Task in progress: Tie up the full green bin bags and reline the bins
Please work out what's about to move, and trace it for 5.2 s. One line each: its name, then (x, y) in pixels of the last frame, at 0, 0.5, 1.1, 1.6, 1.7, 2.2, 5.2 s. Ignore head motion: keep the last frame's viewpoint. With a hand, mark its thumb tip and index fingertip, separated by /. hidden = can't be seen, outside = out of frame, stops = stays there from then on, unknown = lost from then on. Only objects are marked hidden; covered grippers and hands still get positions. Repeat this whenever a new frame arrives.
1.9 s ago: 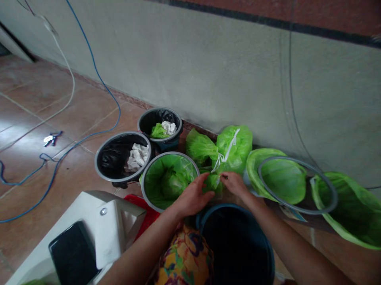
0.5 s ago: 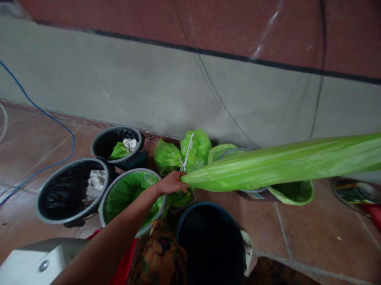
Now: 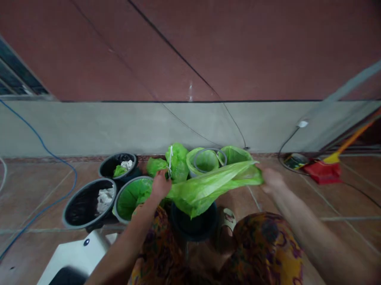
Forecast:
green plastic bin liner: (208, 187) (206, 214) (215, 211) (236, 202) (224, 199) (216, 188) (194, 219)
left hand: (173, 180)/(173, 173) (197, 201)/(198, 194) (164, 188)/(167, 183) (151, 189)/(154, 184) (156, 199)/(161, 197) (169, 206)/(168, 205) (183, 202)/(185, 199)
right hand: (250, 167)/(251, 168) (217, 193)/(212, 190) (265, 199)/(258, 194) (321, 209)/(310, 188) (291, 217)/(275, 201) (229, 227)/(217, 213) (202, 209)/(198, 206)

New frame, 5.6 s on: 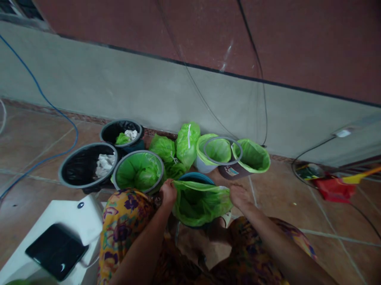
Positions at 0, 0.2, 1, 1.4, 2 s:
left hand: (171, 183)/(173, 182) (173, 182)/(176, 184) (187, 181)/(188, 181) (180, 173)/(181, 177) (180, 173)/(180, 177)
right hand: (229, 191)/(226, 189) (208, 194)/(204, 183) (210, 181)/(210, 183) (211, 179)/(210, 182) (206, 175)/(207, 180)

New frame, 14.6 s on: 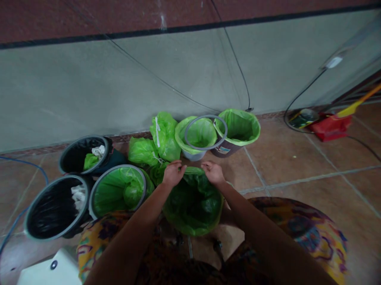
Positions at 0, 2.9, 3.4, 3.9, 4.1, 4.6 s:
green plastic bin liner: (193, 201) (190, 202) (190, 200) (189, 195) (186, 196) (190, 198)
left hand: (186, 168)/(185, 169) (214, 226)/(214, 218) (215, 227)/(215, 215) (209, 226)/(211, 212) (201, 220)/(197, 202) (164, 180)/(165, 179)
right hand: (202, 167)/(200, 166) (206, 184)/(208, 176) (204, 173)/(204, 175) unknown

